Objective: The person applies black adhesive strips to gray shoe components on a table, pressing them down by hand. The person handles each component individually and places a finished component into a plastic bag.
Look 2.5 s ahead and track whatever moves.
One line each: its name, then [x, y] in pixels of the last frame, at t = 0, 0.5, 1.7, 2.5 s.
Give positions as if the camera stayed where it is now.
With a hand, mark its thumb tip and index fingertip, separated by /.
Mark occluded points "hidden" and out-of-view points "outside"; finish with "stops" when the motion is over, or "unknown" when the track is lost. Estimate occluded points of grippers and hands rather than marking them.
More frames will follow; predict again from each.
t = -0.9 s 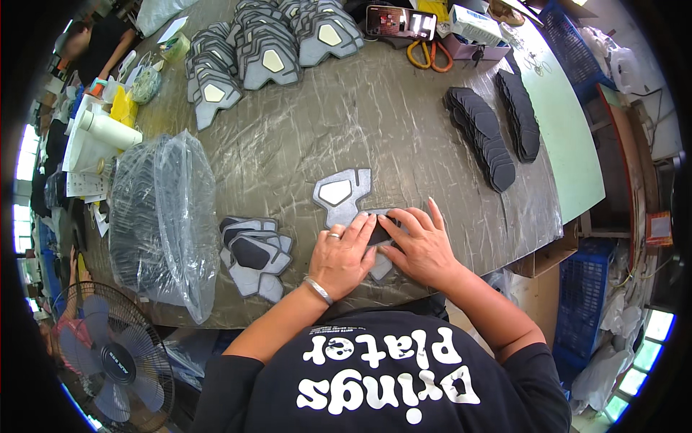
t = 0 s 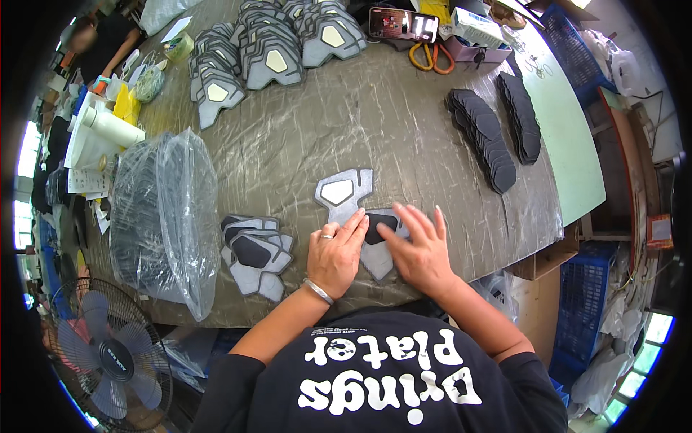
black adhesive patch: hidden hidden [489, 138] [488, 181]
left hand: [359, 240]/[367, 219] [360, 242]/[366, 219] [413, 214]/[424, 183] [480, 173]/[473, 157]
right hand: [395, 246]/[383, 228] [397, 249]/[399, 220] [477, 135]/[486, 131] [488, 177]/[493, 174]

